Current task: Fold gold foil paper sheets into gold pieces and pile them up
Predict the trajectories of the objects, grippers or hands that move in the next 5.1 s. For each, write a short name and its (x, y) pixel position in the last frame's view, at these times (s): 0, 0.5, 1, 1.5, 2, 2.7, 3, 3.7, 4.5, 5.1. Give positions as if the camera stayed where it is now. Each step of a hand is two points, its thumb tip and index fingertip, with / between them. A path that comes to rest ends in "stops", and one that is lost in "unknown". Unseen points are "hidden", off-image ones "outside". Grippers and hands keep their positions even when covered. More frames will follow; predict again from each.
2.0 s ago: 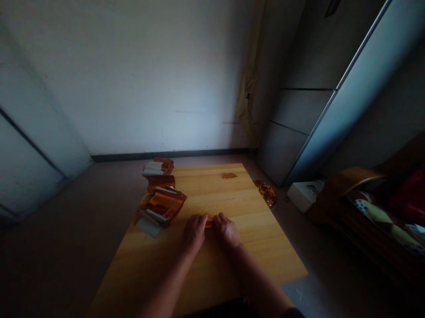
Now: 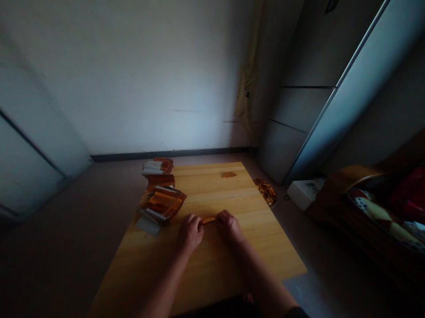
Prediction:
folded gold foil piece: (209, 220) (209, 221) (208, 219) (208, 218) (210, 215) (211, 215) (211, 215) (235, 179) (230, 173) (229, 173)
right hand: (219, 220)/(216, 222) (218, 217)/(216, 221) (217, 217)/(217, 220) (219, 217)/(217, 220) (222, 216)/(221, 218) (224, 216)/(221, 219) (224, 215)/(222, 219) (246, 183)/(245, 185) (240, 176)/(240, 178) (238, 177)/(238, 179)

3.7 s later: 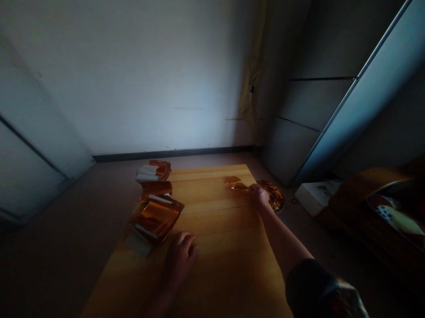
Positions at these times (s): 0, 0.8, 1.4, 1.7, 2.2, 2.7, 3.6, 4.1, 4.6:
folded gold foil piece: (240, 186) (234, 178) (233, 178) (235, 176) (238, 173) stops
folded gold foil piece: (232, 179) (232, 179) (233, 175) (234, 173) stops
left hand: (194, 244)/(197, 239) (195, 246)/(197, 240) (195, 247)/(197, 241) (194, 247)/(198, 242) (194, 248)/(197, 242) (195, 247)/(198, 242) (155, 228)/(157, 222) unknown
right hand: (252, 188)/(251, 191) (245, 181)/(245, 182) (243, 181)/(242, 183) (245, 179)/(245, 181) (245, 177)/(248, 177) unknown

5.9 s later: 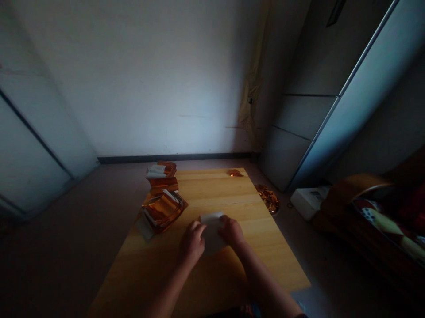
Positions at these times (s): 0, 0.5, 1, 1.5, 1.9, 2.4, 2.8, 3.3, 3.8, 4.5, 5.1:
left hand: (200, 236)/(208, 226) (210, 236)/(211, 229) (195, 223)/(204, 223) (201, 227)/(200, 214) (205, 230)/(204, 217) (205, 235)/(209, 226) stops
right hand: (223, 230)/(220, 219) (230, 245)/(221, 232) (221, 237)/(217, 235) (220, 226)/(222, 210) (222, 225)/(219, 218) (222, 225)/(219, 222) (222, 224)/(219, 222) (221, 224)/(219, 222) (221, 224)/(220, 220) (216, 229)/(220, 226) (218, 237)/(220, 227)

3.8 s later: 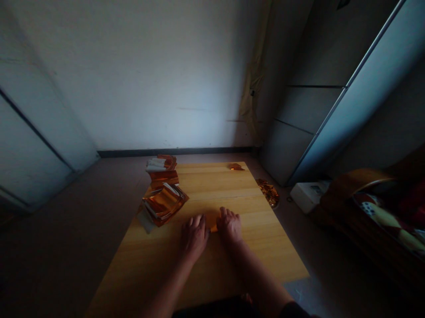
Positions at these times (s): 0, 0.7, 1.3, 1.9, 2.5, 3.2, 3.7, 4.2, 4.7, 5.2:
left hand: (206, 227)/(206, 217) (205, 228)/(207, 218) (204, 229)/(206, 218) (198, 233)/(206, 218) (205, 226)/(209, 218) (203, 214)/(201, 219) stops
right hand: (221, 217)/(220, 213) (217, 222)/(221, 219) (219, 229)/(220, 220) (228, 223)/(223, 225) (223, 227)/(221, 219) (220, 213)/(220, 214) (222, 213)/(221, 215) (221, 213)/(220, 212) (222, 215)/(220, 216) (222, 215)/(220, 218)

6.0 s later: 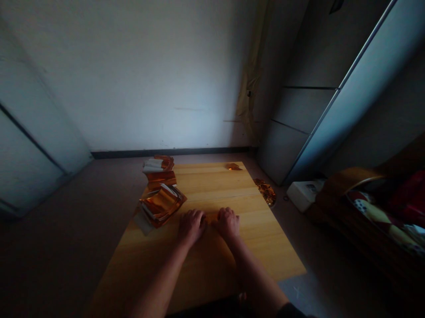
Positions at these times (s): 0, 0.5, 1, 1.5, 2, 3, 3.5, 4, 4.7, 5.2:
left hand: (204, 220)/(204, 218) (198, 221)/(204, 218) (201, 222)/(203, 214) (202, 227)/(203, 229) (201, 221)/(201, 226) (200, 220)/(200, 221) (201, 221)/(202, 223) (202, 222)/(202, 222) (200, 223)/(203, 222) (205, 230)/(204, 231)
right hand: (216, 220)/(219, 217) (224, 217)/(220, 216) (220, 220)/(218, 215) (223, 222)/(219, 223) (221, 216)/(222, 219) (220, 214)/(218, 214) (216, 218)/(217, 218) (215, 221)/(216, 218) (221, 218)/(217, 216) (222, 224)/(220, 226)

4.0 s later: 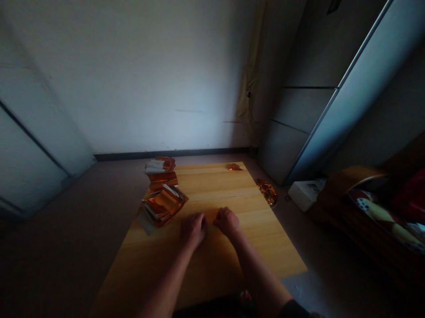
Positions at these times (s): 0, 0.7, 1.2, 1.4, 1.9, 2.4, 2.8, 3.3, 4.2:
left hand: (204, 222)/(204, 222) (202, 223)/(204, 222) (206, 230)/(206, 231) (206, 228)/(205, 230) (202, 228)/(207, 214) (203, 228)/(206, 215) (202, 228)/(206, 220) (203, 228)/(207, 222) (203, 237)/(207, 233)
right hand: (217, 221)/(218, 218) (222, 218)/(218, 216) (223, 224)/(222, 225) (224, 221)/(223, 224) (226, 223)/(222, 208) (225, 221)/(220, 212) (223, 220)/(219, 217) (222, 225)/(219, 221) (220, 239)/(223, 230)

